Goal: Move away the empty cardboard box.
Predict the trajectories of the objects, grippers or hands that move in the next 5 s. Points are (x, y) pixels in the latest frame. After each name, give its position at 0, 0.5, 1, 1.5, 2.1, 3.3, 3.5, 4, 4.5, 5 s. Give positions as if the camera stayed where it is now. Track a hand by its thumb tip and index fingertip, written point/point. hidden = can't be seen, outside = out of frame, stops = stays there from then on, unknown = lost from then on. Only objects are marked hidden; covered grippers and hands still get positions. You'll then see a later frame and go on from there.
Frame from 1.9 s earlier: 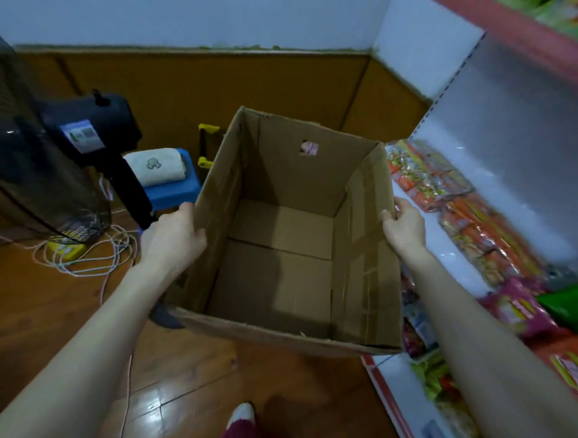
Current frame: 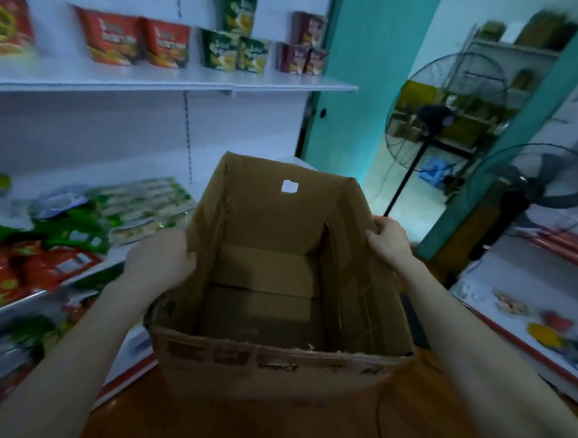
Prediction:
empty open cardboard box: (278, 275) (407, 260) (534, 283) outside outside hidden hidden hidden hidden hidden
left hand: (192, 252)/(183, 247) (351, 224)/(342, 218) (487, 231)/(482, 227) outside outside unknown
right hand: (369, 230)/(365, 224) (507, 249)/(508, 246) outside outside outside unknown

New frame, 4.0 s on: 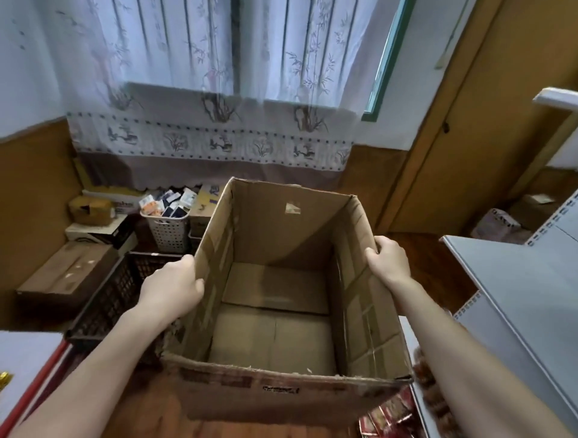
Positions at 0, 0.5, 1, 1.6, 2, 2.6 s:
empty open cardboard box: (287, 298) (266, 203) (252, 164) (225, 150) (221, 153) (228, 162)
left hand: (200, 274)/(188, 272) (214, 187)/(206, 187) (214, 155)/(208, 155) (195, 152)/(191, 154) (204, 161)/(201, 162) (227, 169)/(223, 174)
right hand: (369, 245)/(370, 238) (318, 177)/(318, 176) (288, 147)/(290, 146) (246, 136)/(248, 138) (232, 136)/(230, 137) (228, 144)/(224, 145)

